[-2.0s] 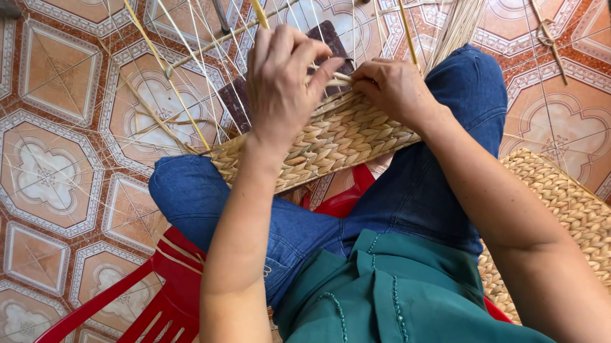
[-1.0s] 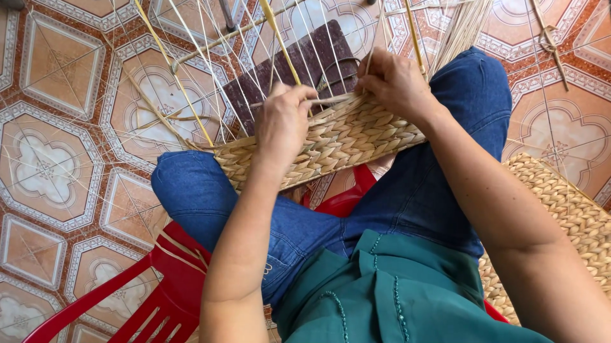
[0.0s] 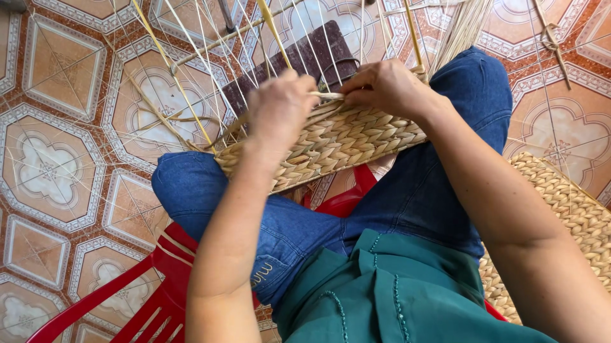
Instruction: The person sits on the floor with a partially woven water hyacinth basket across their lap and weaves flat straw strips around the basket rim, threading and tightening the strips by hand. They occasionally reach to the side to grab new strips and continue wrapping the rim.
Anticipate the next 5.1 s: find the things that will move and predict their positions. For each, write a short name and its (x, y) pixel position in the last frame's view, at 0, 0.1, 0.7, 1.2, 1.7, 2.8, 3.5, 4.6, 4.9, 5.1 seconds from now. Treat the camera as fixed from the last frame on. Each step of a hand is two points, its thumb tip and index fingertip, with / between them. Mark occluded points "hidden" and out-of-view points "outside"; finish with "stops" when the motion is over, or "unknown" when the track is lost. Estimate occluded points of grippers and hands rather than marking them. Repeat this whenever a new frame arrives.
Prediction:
flat straw weaving strip: (327, 95) (298, 85) (268, 38) (251, 52) (261, 125) (330, 50) (243, 99) (253, 108) (262, 109) (261, 108)
left hand: (315, 99)/(309, 98) (295, 86)/(283, 78) (312, 49)/(327, 61) (313, 92)/(306, 85) (238, 139)/(230, 138) (328, 73)/(330, 77) (317, 112)/(318, 85) (317, 130)/(305, 115) (304, 143)/(290, 127) (292, 142)/(284, 134)
right hand: (348, 99)/(339, 89) (345, 96)/(344, 91) (350, 82)/(350, 78) (343, 90)/(342, 88) (345, 83)/(347, 81) (343, 85)/(341, 81) (333, 100)/(332, 97) (340, 74)/(335, 72) (334, 95)/(321, 83) (332, 100)/(320, 89)

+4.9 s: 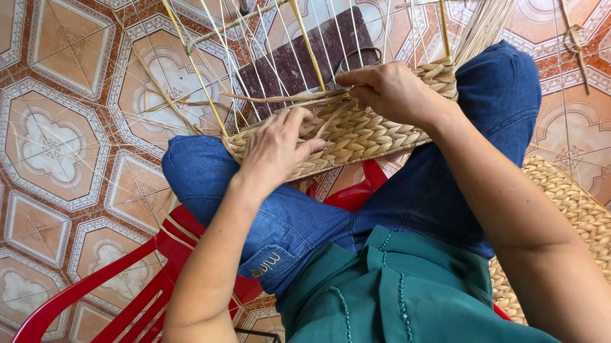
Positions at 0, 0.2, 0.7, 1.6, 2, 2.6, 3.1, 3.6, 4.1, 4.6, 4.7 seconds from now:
flat straw weaving strip: (277, 98) (275, 98) (273, 77) (233, 86) (246, 63) (244, 100) (237, 101) (312, 54) (318, 62) (278, 115) (277, 118)
left hand: (317, 136)/(304, 119) (305, 134)/(297, 126) (318, 97)/(313, 97) (316, 104)/(305, 83) (316, 113)/(303, 108) (334, 128)/(314, 106) (328, 114)/(313, 98) (320, 94)/(317, 87) (323, 85)/(329, 80) (248, 120)/(244, 113) (232, 125)/(222, 114)
right hand: (352, 88)/(339, 75) (349, 93)/(337, 81) (340, 94)/(340, 91) (339, 93)/(334, 91) (340, 83)/(344, 80) (353, 68)/(352, 65) (332, 91)/(335, 89) (332, 86)/(337, 81) (330, 94)/(333, 100) (343, 85)/(332, 74) (349, 79)/(338, 68)

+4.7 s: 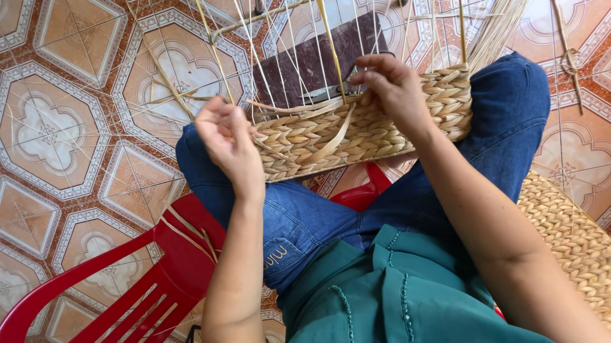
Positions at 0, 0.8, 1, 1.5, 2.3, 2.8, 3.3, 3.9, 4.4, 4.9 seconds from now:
woven water hyacinth basket on frame: (353, 131) (360, 138) (360, 138) (359, 136) (349, 133) (360, 130) (360, 131) (362, 128) (376, 102) (384, 98)
flat straw weaving strip: (291, 110) (282, 94) (284, 75) (290, 47) (274, 129) (233, 147) stops
pair of long straw strips: (189, 230) (189, 230) (189, 230) (189, 230) (189, 230) (189, 230) (189, 230) (189, 230) (189, 230) (175, 250)
left hand: (250, 110)/(241, 99) (252, 81)/(260, 77) (319, 113)/(312, 107) (289, 64)/(318, 65) (237, 146)/(233, 143) (230, 192)/(233, 182) (259, 146)/(255, 141) (270, 159)/(269, 153) (194, 213)/(191, 203) (193, 235)/(186, 244)
right hand: (367, 76)/(357, 66) (335, 105)/(330, 100) (333, 98)/(332, 95) (334, 91)/(337, 86) (332, 91)/(337, 88) (452, 84)/(462, 62) (455, 76)/(466, 52) (451, 74)/(466, 48) (453, 77)/(459, 65) (460, 78)/(459, 68)

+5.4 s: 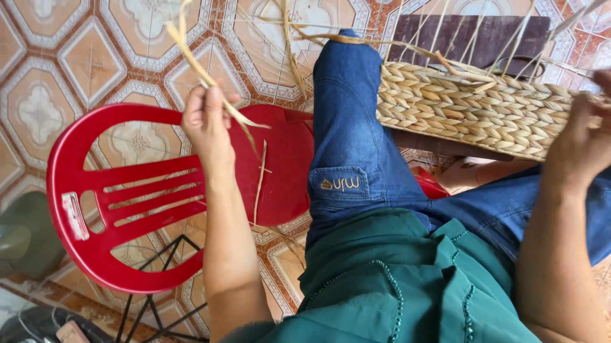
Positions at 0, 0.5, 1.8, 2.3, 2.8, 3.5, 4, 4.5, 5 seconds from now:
woven water hyacinth basket on frame: (482, 111) (482, 111) (482, 111) (482, 111) (482, 111) (505, 96) (483, 109) stops
pair of long straw strips: (208, 82) (453, 80) (389, 130) (407, 129) (361, 97) (483, 2) (354, 59) (354, 68) (339, 66)
left hand: (216, 89)/(224, 84) (423, 116)/(424, 107) (310, 110)/(312, 111) (407, 108)/(409, 104) (356, 41)/(373, 47) outside (497, 39)/(492, 41) (487, 62)/(480, 59) (473, 80)/(467, 58)
right hand: (575, 104)/(585, 83) (439, 103)/(438, 95) (398, 125)/(393, 119) (411, 113)/(415, 109) (388, 122)/(376, 117) (472, 89)/(467, 65) (510, 42)/(514, 42) (508, 59)/(517, 57) (511, 27)/(509, 34)

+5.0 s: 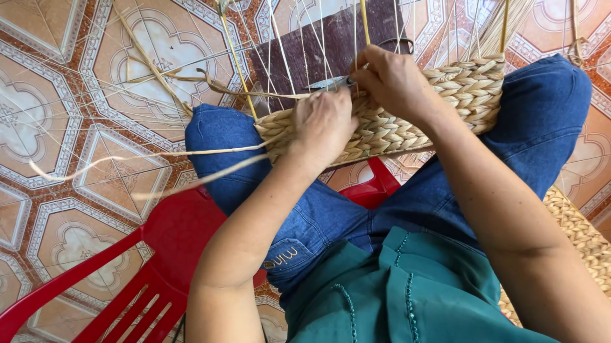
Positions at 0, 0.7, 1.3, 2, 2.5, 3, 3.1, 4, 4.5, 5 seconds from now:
woven water hyacinth basket on frame: (382, 126) (380, 132) (377, 132) (382, 129) (383, 135) (382, 131) (381, 130) (410, 109) stops
pair of long straw strips: (224, 160) (231, 161) (229, 162) (240, 142) (309, 97) (291, 58) (289, 42) (266, 113) (271, 73) (214, 96)
left hand: (354, 119)/(338, 100) (335, 99)/(332, 96) (328, 97)/(319, 84) (332, 107)/(332, 93) (318, 98)/(307, 85) (324, 57)/(328, 60) (312, 49)/(322, 59) (278, 99)/(228, 64) (305, 111)/(299, 98) (295, 123)/(278, 100)
right hand: (361, 67)/(363, 68) (348, 82)/(356, 80) (343, 94)/(343, 86) (344, 82)/(346, 76) (328, 98)/(328, 92) (339, 83)/(340, 83) (340, 82)/(340, 82) (330, 81)/(334, 87) (334, 81)/(336, 80) (333, 82)/(331, 76)

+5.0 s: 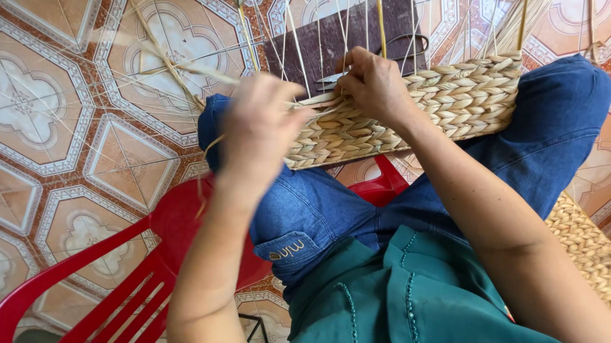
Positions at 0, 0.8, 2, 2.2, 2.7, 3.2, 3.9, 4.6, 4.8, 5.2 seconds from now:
woven water hyacinth basket on frame: (420, 107) (427, 103) (413, 105) (413, 106) (417, 106) (383, 127) (405, 109) (405, 115) (402, 114) (408, 107)
pair of long straw strips: (224, 86) (316, 95) (320, 91) (324, 84) (263, 133) (252, 105) (276, 56) (275, 55) (273, 63) (294, 38)
left hand: (305, 116)/(289, 92) (305, 88)/(306, 90) (311, 93)/(307, 84) (312, 101)/(306, 95) (222, 135)/(211, 141) (307, 110)/(315, 94) (302, 98)/(298, 99) (287, 98)/(291, 60) (295, 107)/(276, 58) (293, 82)/(296, 58)
right hand: (344, 76)/(342, 70) (334, 97)/(328, 90) (332, 83)/(325, 86) (326, 88)/(331, 83) (328, 85)/(329, 81) (341, 66)/(335, 61) (317, 85)/(321, 83) (316, 87)/(317, 90) (311, 94)/(309, 88) (318, 85)/(316, 86)

